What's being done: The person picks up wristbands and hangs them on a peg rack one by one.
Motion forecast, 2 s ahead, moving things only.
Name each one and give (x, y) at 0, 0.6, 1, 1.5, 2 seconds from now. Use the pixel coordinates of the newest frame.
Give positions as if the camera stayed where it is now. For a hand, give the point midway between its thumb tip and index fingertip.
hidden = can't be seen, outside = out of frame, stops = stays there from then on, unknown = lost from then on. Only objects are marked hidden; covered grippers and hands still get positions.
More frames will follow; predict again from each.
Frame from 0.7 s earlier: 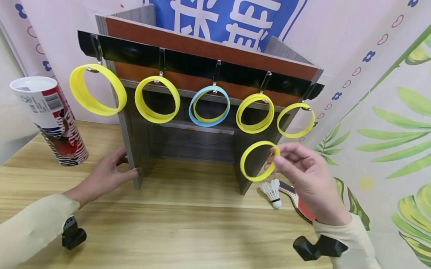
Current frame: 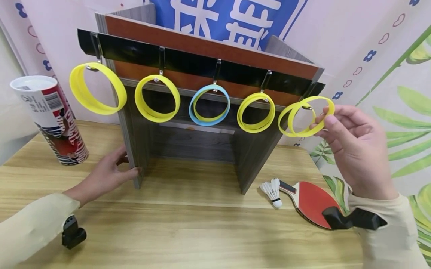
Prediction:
yellow wristband: (311, 117) (302, 117) (296, 120) stops
right hand: (316, 117) (305, 118) (296, 128) (291, 133) unknown

